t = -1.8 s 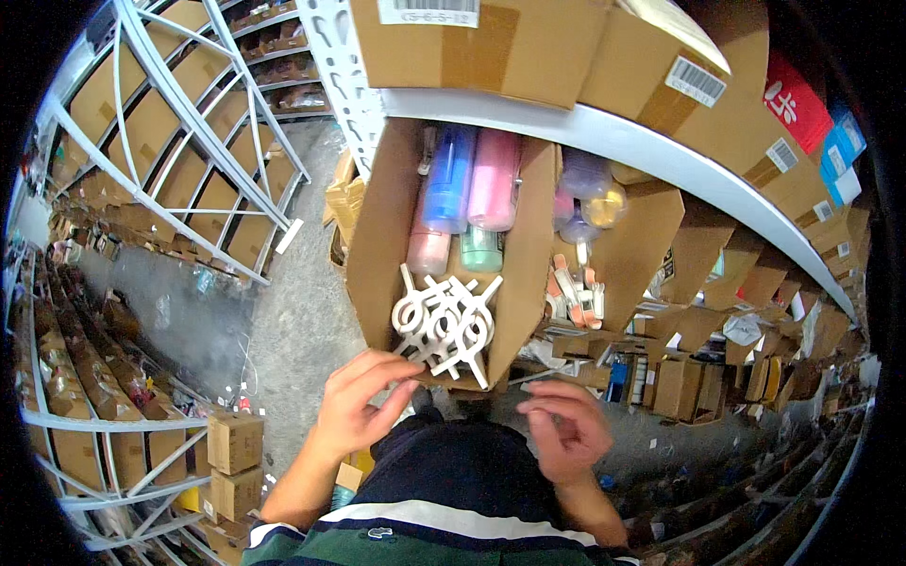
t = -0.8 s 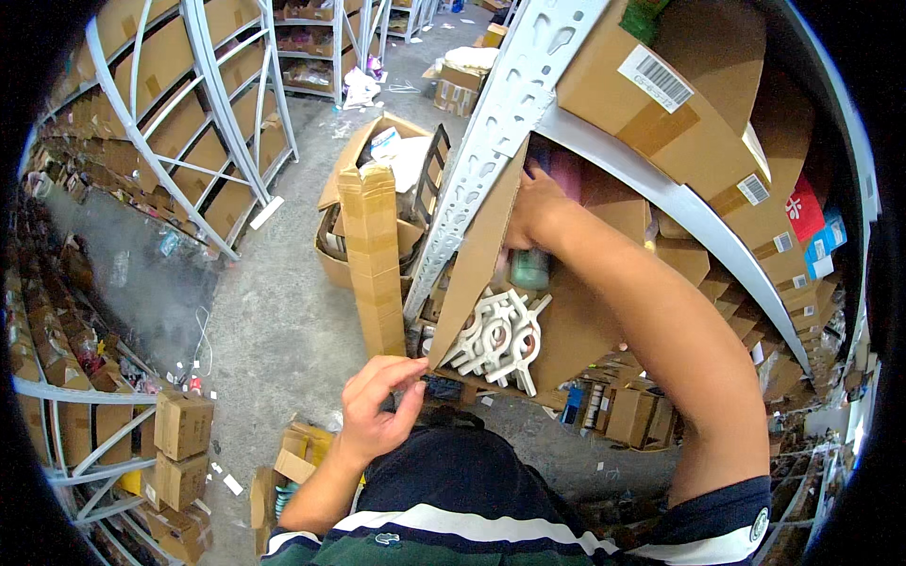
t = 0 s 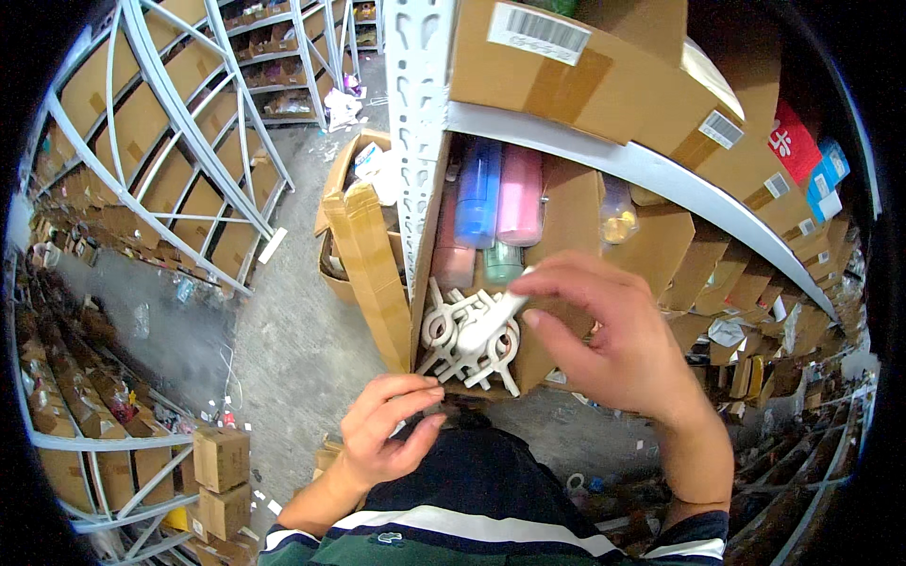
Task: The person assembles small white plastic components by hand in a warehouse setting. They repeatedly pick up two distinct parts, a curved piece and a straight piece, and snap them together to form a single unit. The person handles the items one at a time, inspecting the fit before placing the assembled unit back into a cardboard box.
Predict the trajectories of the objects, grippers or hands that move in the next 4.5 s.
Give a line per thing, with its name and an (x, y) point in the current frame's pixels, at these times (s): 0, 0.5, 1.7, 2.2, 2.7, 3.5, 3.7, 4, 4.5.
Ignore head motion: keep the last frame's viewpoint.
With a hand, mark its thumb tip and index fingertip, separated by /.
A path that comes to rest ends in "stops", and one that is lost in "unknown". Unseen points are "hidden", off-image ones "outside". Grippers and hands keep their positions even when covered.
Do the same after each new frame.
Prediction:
white plastic clamp: (490, 320) (501, 364) (467, 348) hidden hidden hidden hidden hidden hidden
white clamp half with orange pad: hidden hidden hidden hidden hidden (545, 232) (572, 315) (560, 355) (578, 375)
blue plastic cylinder case: (478, 192) (478, 192) (478, 192) (478, 192) (478, 155) (481, 195) stops
left hand: (439, 414)/(434, 392) (467, 391)/(476, 361) (479, 356)/(446, 341) (488, 278)/(482, 253) (480, 174)/(456, 162) (523, 332)/(533, 259) (536, 424)/(559, 369) (524, 456)/(553, 416) (504, 487)/(531, 465)
right hand: (543, 317)/(533, 292) (532, 346)/(526, 325) (613, 413)/(608, 399) (580, 403)/(581, 382) (555, 419)/(560, 401) (570, 407)/(569, 383) (578, 401)/(561, 351) (585, 382)/(549, 356) (596, 385)/(561, 381)

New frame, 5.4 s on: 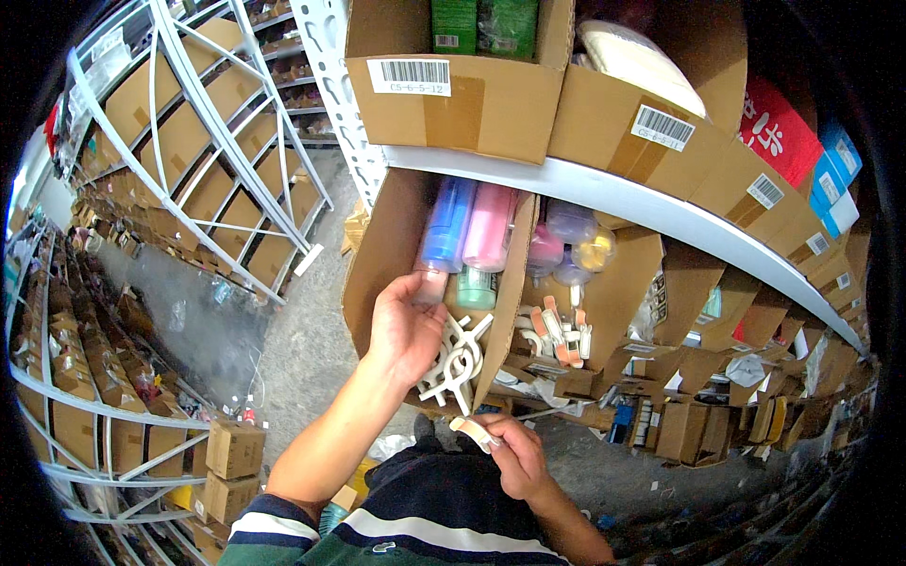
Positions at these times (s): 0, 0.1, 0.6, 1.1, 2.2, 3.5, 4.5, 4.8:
white clamp half with orange pad: (476, 433) (477, 429) (478, 423) (478, 424) (480, 423) (471, 426) (489, 330) (494, 313)
open cardboard bin: (446, 290) (446, 290) (446, 290) (446, 290) (446, 290) (446, 290) (450, 261) (451, 260)
blue plastic cylinder case: (449, 224) (449, 224) (448, 218) (448, 218) (449, 217) (456, 195) stops
pink plastic cylinder case: (490, 226) (490, 226) (490, 226) (490, 226) (489, 224) (492, 203) stops
peach plastic cylinder case: (429, 283) (430, 283) (432, 257) (441, 216) stops
green plastic cylinder case: (474, 289) (474, 289) (474, 289) (476, 285) hidden (475, 230) stops
left hand: (417, 275)/(426, 273) (417, 275)/(427, 273) (419, 250)/(430, 254) (442, 262)/(455, 269) (433, 244)/(470, 254) (425, 356)/(422, 346) (379, 306)/(383, 304) (381, 299)/(385, 295)
right hand: (491, 439)/(484, 435) (492, 436)/(485, 432) (492, 430)/(483, 424) (492, 432)/(483, 426) (494, 430)/(485, 424) (484, 432)/(476, 422) (498, 354)/(496, 337) (500, 335)/(495, 331)

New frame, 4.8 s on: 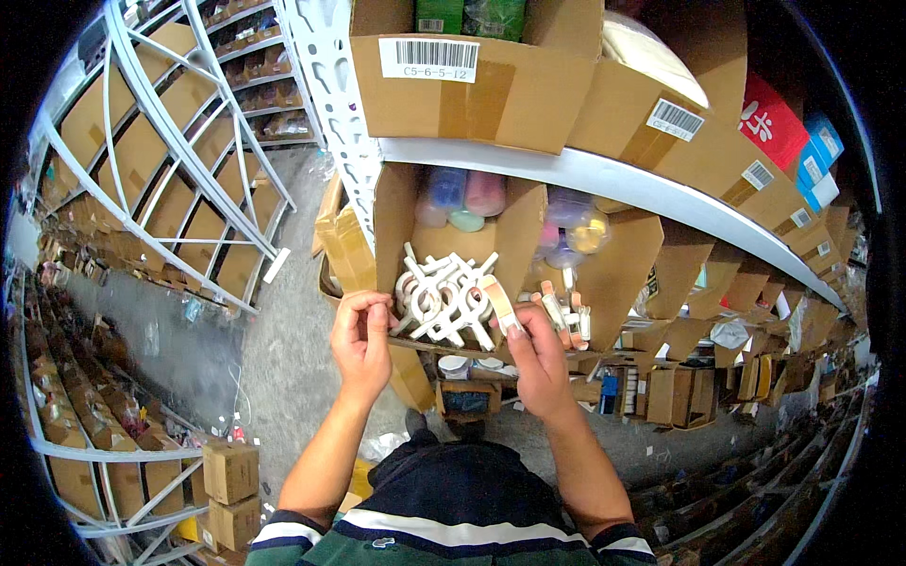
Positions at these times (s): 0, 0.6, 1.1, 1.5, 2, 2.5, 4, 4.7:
white clamp half with orange pad: (501, 307) (477, 395) (454, 398) (445, 399) (452, 383) (450, 389) (454, 383) (465, 402)
white clamp half with orange pad: hidden hidden (574, 319) (565, 315) (596, 310) (548, 386) hidden (503, 395)
left hand: (380, 305)/(384, 301) (444, 408)/(442, 366) (432, 404)/(428, 381) (426, 406)/(421, 382) (426, 380)/(431, 364) (441, 404)/(429, 373) (459, 392)/(450, 374) (466, 409)/(455, 397)
right hand: (511, 329)/(504, 326) (502, 405)/(481, 410) (568, 329)/(577, 314) (562, 328)/(573, 320) (606, 314)/(608, 301) (557, 404)/(570, 377) (493, 401)/(498, 376) (495, 405)/(495, 383)

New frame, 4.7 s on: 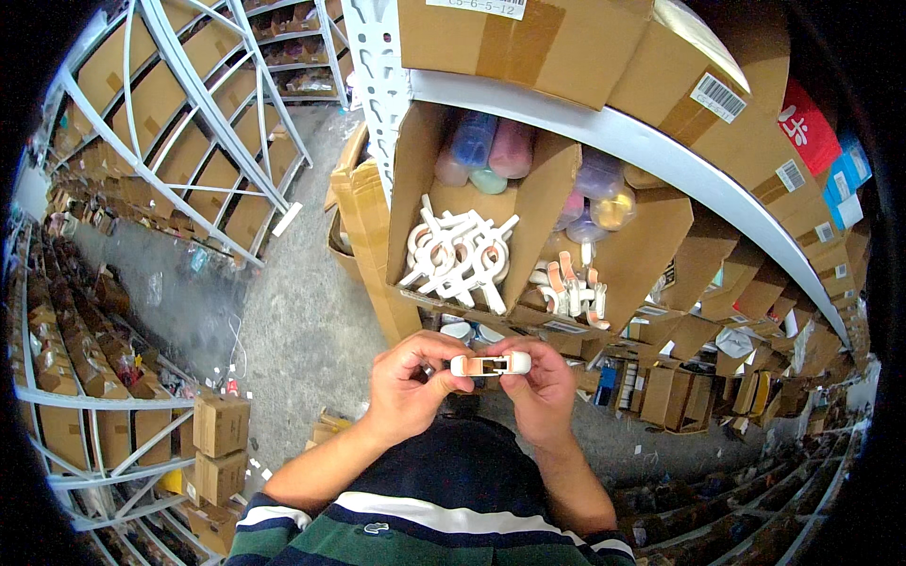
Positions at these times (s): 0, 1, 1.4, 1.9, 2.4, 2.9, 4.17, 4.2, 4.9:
white clamp half with orange pad: (470, 366) (476, 393) (471, 412) (472, 402) (476, 416) (476, 372) (513, 355) (512, 355) (501, 381)
white clamp half with orange pad: (511, 364) (526, 389) (524, 410) (519, 399) (525, 413) (511, 366) (499, 310) (499, 310) (503, 344)
small metal spring: hidden hidden hidden hidden hidden hidden (425, 359) (428, 359) (465, 373)
left hand: (471, 373)/(460, 359) (479, 392)/(464, 383) (475, 408)/(460, 399) (469, 397)/(461, 387) (478, 412)/(466, 400) (477, 380)/(463, 360) (422, 365)/(429, 348) (420, 363)/(425, 347) (469, 377)/(447, 358)
right hand: (501, 374)/(503, 350) (497, 383)/(509, 366) (495, 399)/(508, 384) (501, 389)/(504, 379) (498, 409)/(501, 389) (494, 387)/(490, 362) (533, 338)/(512, 334) (531, 339)/(510, 335) (515, 364)/(497, 346)

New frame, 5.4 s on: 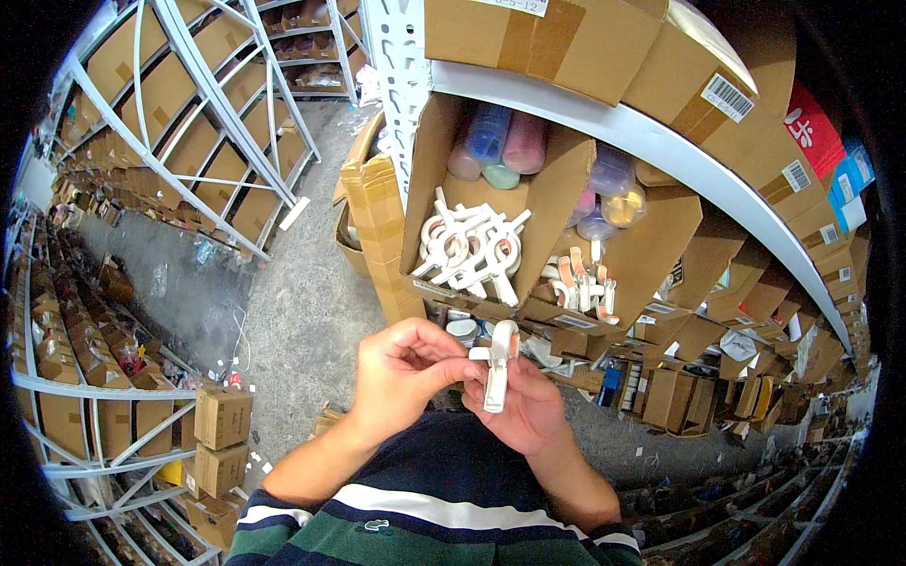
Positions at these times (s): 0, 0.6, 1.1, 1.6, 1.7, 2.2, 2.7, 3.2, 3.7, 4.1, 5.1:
white clamp half with orange pad: (497, 379) (487, 378) (490, 413) (473, 413) (488, 395) (479, 375) (417, 347) (390, 334) (377, 334) (391, 337) (386, 330)
white clamp half with orange pad: (498, 344) (499, 345) (522, 373) (495, 386) (485, 382) (454, 371) (443, 368) (422, 368) (417, 370) (428, 377) (420, 366)
small metal spring: (467, 371) (453, 373) (440, 419) (427, 422) (414, 405) (384, 393) (360, 383) (346, 383) (337, 383) (346, 379) hidden
white plastic clamp: hidden hidden hidden hidden hidden (495, 256) (495, 256) (487, 266) (488, 303) (495, 294) (486, 255)
left hand: (468, 364)/(456, 350) (447, 356)/(423, 348) (450, 424)/(419, 410) (432, 422)/(415, 410) (410, 397)/(408, 393) (383, 361)/(398, 347) (399, 384)/(396, 371) (378, 379)/(375, 367) (367, 381)/(366, 367) (377, 382)/(377, 367) (373, 375)/(372, 360)
right hand: (516, 360)/(483, 347) (508, 363)/(494, 343) (512, 405)/(501, 379) (484, 406)/(482, 377) (484, 404)/(485, 374) (460, 396)/(465, 367) (488, 321)/(480, 287) (506, 273)/(503, 268) (502, 303)/(483, 273) (507, 315)/(501, 282) (505, 268)/(507, 265)

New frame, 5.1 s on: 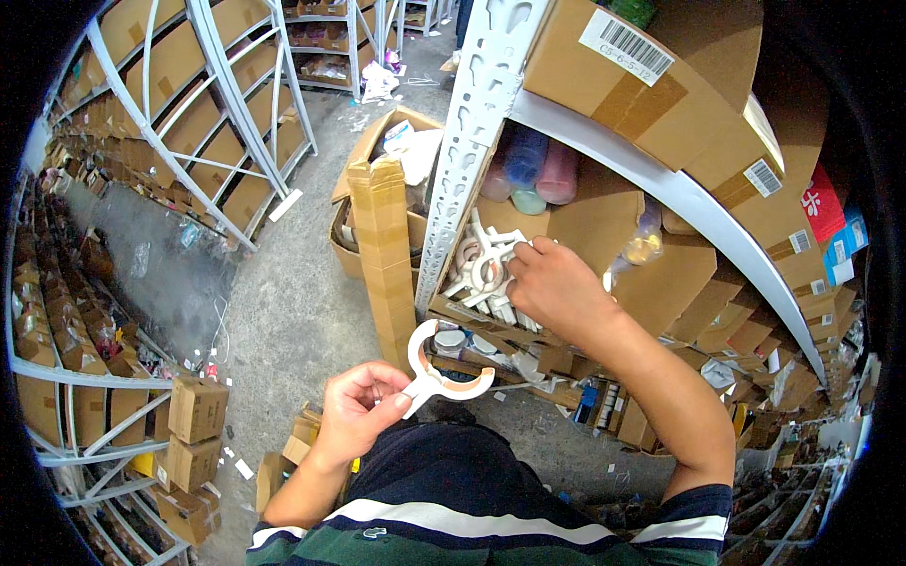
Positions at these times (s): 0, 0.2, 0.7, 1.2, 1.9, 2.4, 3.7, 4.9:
white clamp half with orange pad: (420, 351) (428, 350) (436, 351) (499, 391) (503, 415) (503, 413) (492, 452) (481, 408)
white clamp half with orange pad: (454, 389) (461, 388) (469, 389) (514, 374) (517, 387) (512, 383) (509, 420) (482, 378)
small metal spring: hidden hidden hidden hidden (506, 370) (468, 404) (488, 447) (492, 392)
left hand: (406, 397)/(404, 381) (412, 396)/(410, 380) (422, 396)/(421, 382) (479, 403)/(475, 382) (509, 386)/(515, 369) (463, 396)/(455, 383) (481, 446)/(471, 440) (488, 385)/(465, 355)
right hand: (534, 295)/(535, 292) (534, 293)/(537, 293) (538, 294)/(530, 288) (498, 399)/(488, 361) (509, 406)/(504, 375) (519, 398)/(492, 387) (510, 445)/(496, 413) (491, 393)/(481, 379)

